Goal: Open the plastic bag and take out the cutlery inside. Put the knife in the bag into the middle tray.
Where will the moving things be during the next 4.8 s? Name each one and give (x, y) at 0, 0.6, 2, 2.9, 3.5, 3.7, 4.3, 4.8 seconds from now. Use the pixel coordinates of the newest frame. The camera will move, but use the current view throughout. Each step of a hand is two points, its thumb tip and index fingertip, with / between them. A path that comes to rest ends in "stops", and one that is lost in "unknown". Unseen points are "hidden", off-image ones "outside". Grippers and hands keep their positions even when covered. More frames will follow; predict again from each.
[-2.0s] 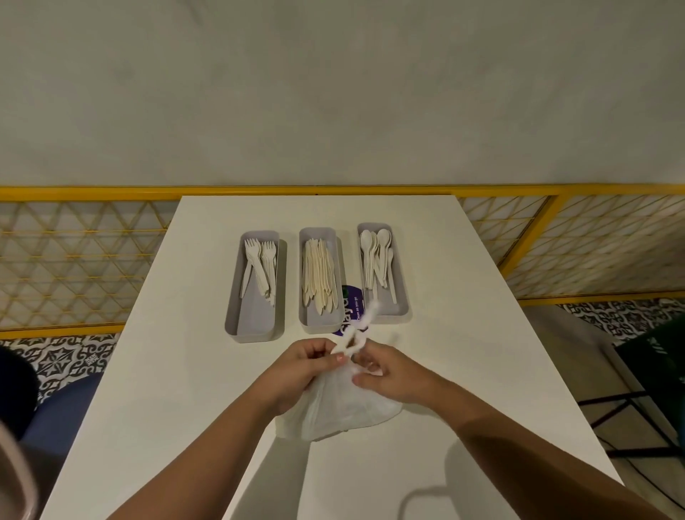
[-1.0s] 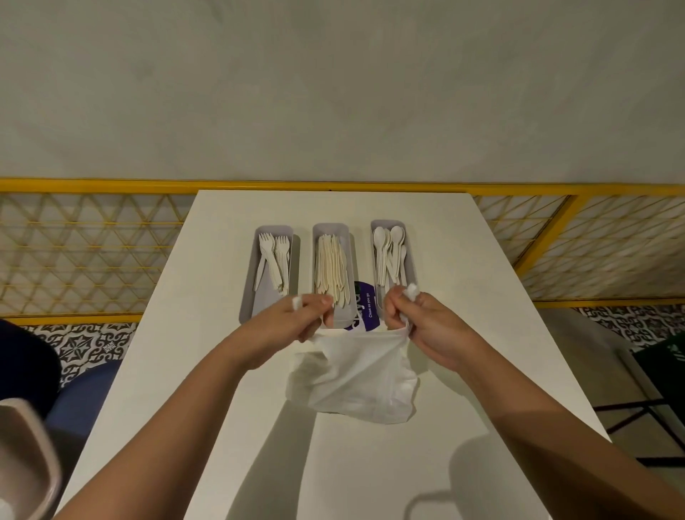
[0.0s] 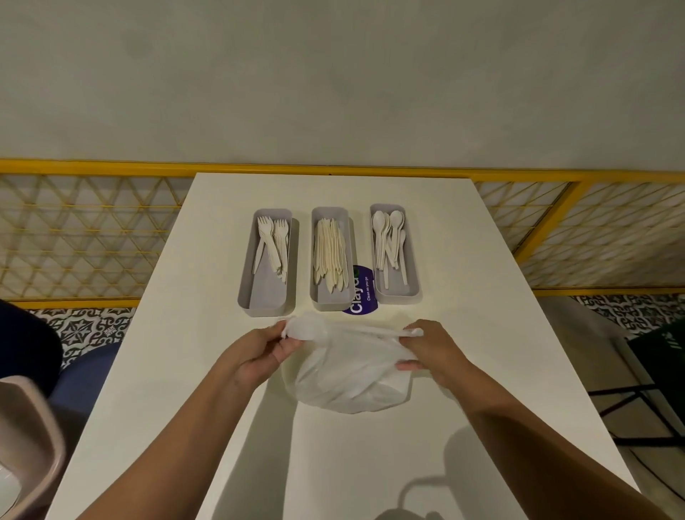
white plastic bag: (348, 367) (348, 371) (340, 379) (356, 381) (352, 381) (351, 381) (352, 396) (353, 386)
bunch of white disposable cutlery: hidden hidden hidden (363, 349) (359, 343) (356, 342) (351, 310) (330, 279)
left hand: (288, 325)/(297, 319) (280, 352)/(289, 343) (306, 382)/(304, 317) (352, 357)/(355, 331) (344, 347)/(346, 332) (347, 353)/(348, 333) (360, 328)/(359, 323) (342, 256)/(346, 264)
right hand: (400, 339)/(397, 335) (409, 362)/(404, 353) (357, 388)/(350, 322) (386, 368)/(381, 309) (386, 354)/(381, 303) (387, 356)/(379, 307) (382, 363)/(376, 334) (360, 294)/(356, 297)

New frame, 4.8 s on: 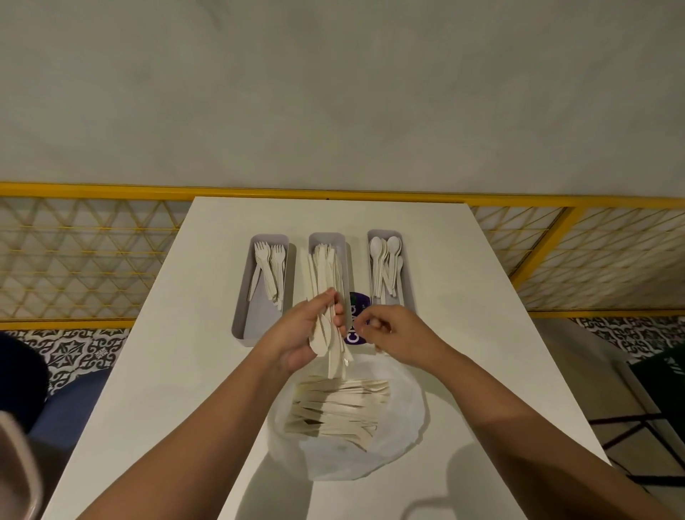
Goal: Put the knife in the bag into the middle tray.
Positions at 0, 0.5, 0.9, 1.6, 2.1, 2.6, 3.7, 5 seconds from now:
bunch of white disposable cutlery: (325, 313) (307, 300) (298, 303) (314, 334) (302, 322) (296, 292) (285, 280) (312, 276)
cream disposable knife: hidden (333, 327) (338, 273) (374, 280) (372, 270) (319, 254) hidden hidden
white plastic spoon: (319, 324) (303, 309) (299, 310) (312, 343) (300, 323) (291, 299) (283, 285) (387, 261)
left hand: (338, 289)/(342, 299) (313, 277)/(319, 285) (310, 278)/(316, 288) (342, 337)/(334, 339) (324, 329)/(321, 327) (310, 301)/(294, 309) (301, 283)/(292, 292) (311, 261)/(325, 284)
right hand: (357, 328)/(352, 330) (320, 343)/(318, 317) (360, 274)/(353, 260) (317, 297)/(303, 288) (320, 296)/(312, 285) (331, 250)/(323, 245) (302, 242)/(287, 229) (393, 274)/(392, 266)

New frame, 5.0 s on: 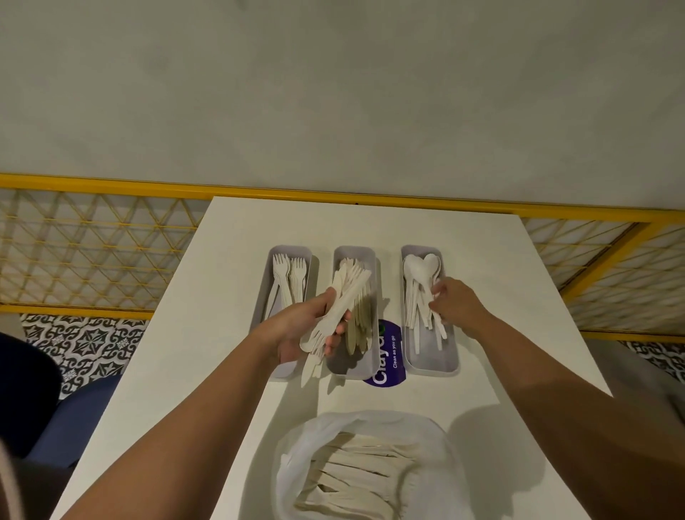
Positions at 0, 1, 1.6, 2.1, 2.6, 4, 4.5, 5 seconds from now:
bunch of white disposable cutlery: (336, 311) (297, 329) (235, 316) (232, 320) (263, 320) (318, 320) (296, 324) (242, 325)
white plastic fork: (334, 318) (309, 331) (297, 292) hidden hidden hidden hidden hidden
white plastic fork: hidden (295, 329) (241, 319) (242, 320) (276, 323) hidden hidden hidden
white plastic fork: hidden hidden hidden hidden (277, 292) (330, 310) (307, 313) (291, 289)
left hand: (336, 291)/(351, 321) (310, 308)/(313, 328) (247, 303)/(249, 322) (248, 306)/(249, 322) (285, 305)/(288, 323) (334, 300)/(352, 315) (304, 299)/(322, 311) (250, 294)/(268, 302)
right hand: (431, 305)/(430, 294) (323, 303)/(320, 306) (304, 300)/(299, 299) (270, 288)/(249, 275) (294, 304)/(289, 303) (334, 302)/(331, 306) (306, 313)/(300, 319) (300, 287)/(296, 287)

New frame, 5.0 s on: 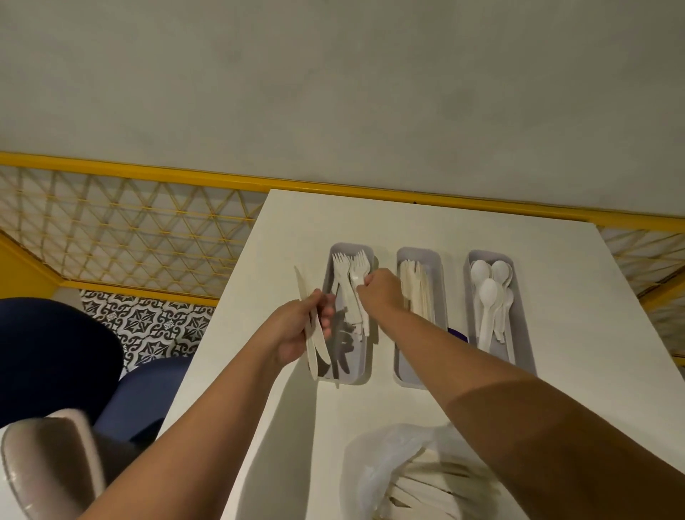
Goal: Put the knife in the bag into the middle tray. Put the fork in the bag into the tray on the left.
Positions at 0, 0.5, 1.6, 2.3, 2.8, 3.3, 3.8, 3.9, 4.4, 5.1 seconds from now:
white plastic bag: (423, 478) (423, 478) (423, 478) (423, 478) (423, 478) (423, 478) (420, 498) (421, 499) (422, 500) outside
bunch of white disposable cutlery: (312, 324) (308, 328) (390, 325) (424, 311) (429, 323) (431, 330) hidden hidden hidden hidden
bunch of white disposable cutlery: hidden hidden hidden hidden hidden (422, 487) (413, 480) (413, 477) (422, 479) (439, 485)
left hand: (320, 292)/(338, 302) (319, 295)/(340, 301) (394, 285)/(404, 310) (390, 343)/(392, 313) (410, 341)/(418, 334) (408, 488)/(400, 443) (358, 472)/(389, 405) (354, 470)/(388, 405) (348, 474)/(383, 414) (360, 448)/(374, 452)
right hand: (365, 288)/(361, 287) (340, 277)/(320, 258) (386, 330)/(373, 327) (442, 311)/(438, 301) (436, 339)/(436, 332) (432, 506)/(416, 459) (425, 513)/(415, 453) (429, 511)/(415, 458) (445, 505)/(426, 467) outside/(428, 481)

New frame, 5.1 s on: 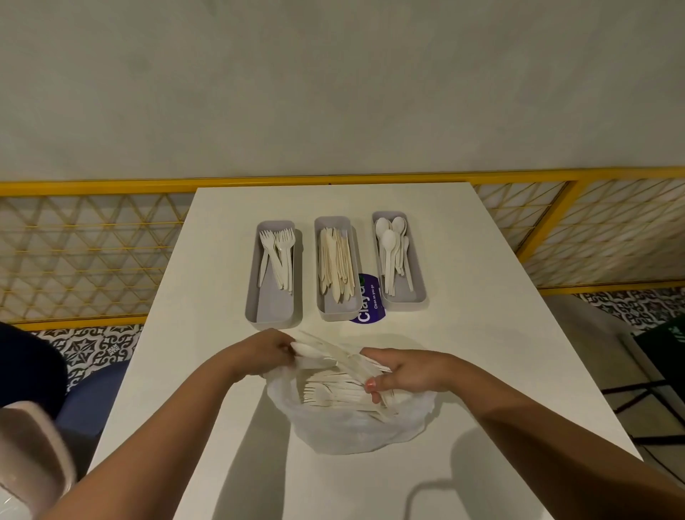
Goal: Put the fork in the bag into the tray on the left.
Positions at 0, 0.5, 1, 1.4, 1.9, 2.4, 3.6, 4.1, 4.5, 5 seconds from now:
bunch of white disposable cutlery: (349, 363) (349, 309) (328, 290) (325, 281) (329, 282) (306, 290) (265, 281) (245, 286) (228, 290) (204, 287)
small stack of white plastic forks: hidden (364, 344) (356, 314) (353, 303) (355, 292) (337, 262) (299, 247) (279, 259) (274, 256) (283, 254)
white plastic spoon: (326, 354) (320, 262) (299, 259) (286, 247) (302, 237) (293, 240) (267, 227) (252, 229) (234, 241) (201, 236)
left hand: (291, 359)/(305, 362) (339, 291)/(347, 288) (336, 262)/(337, 278) (318, 245)/(331, 265) (314, 242)/(345, 257) (314, 248)/(316, 263) (290, 257)/(298, 268) (270, 265)/(276, 269) (251, 267)/(258, 276) (222, 256)/(230, 263)
right hand: (360, 384)/(342, 365) (340, 315)/(325, 302) (328, 297)/(323, 307) (341, 296)/(345, 287) (342, 287)/(343, 295) (353, 271)/(337, 268) (298, 242)/(297, 247) (275, 241)/(270, 254) (269, 249)/(268, 264) (278, 250)/(278, 257)

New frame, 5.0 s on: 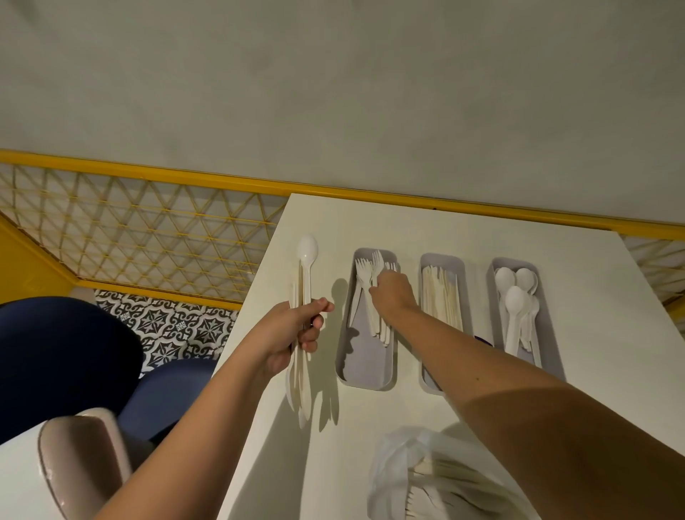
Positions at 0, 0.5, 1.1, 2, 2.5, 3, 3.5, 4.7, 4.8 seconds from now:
bunch of white disposable cutlery: (301, 336) (300, 328) (352, 335) (425, 336) (438, 339) (438, 337) (413, 337) (408, 343) (411, 348)
small stack of white plastic forks: (382, 295) (380, 295) (386, 293) (401, 287) (401, 287) (401, 287) (401, 287) hidden hidden
white plastic spoon: (307, 272) (296, 264) (368, 274) (486, 267) (541, 312) (539, 308) hidden hidden hidden
cream disposable knife: hidden hidden hidden hidden (480, 277) (479, 268) (471, 299) (475, 315) (475, 315)
left hand: (326, 301)/(334, 310) (310, 277)/(328, 293) (374, 289)/(390, 307) (447, 290)/(463, 302) (453, 292)/(468, 305) (452, 287)/(471, 296) (442, 300)/(453, 314) (394, 282)/(416, 297) (399, 284)/(424, 296)
right hand: (378, 290)/(376, 298) (376, 295)/(368, 290) (362, 270)/(365, 287) (482, 260)/(483, 274) (543, 322)/(545, 315) (528, 306)/(532, 286) (474, 280)/(458, 269) (412, 343)/(424, 357) (412, 359)/(423, 361)

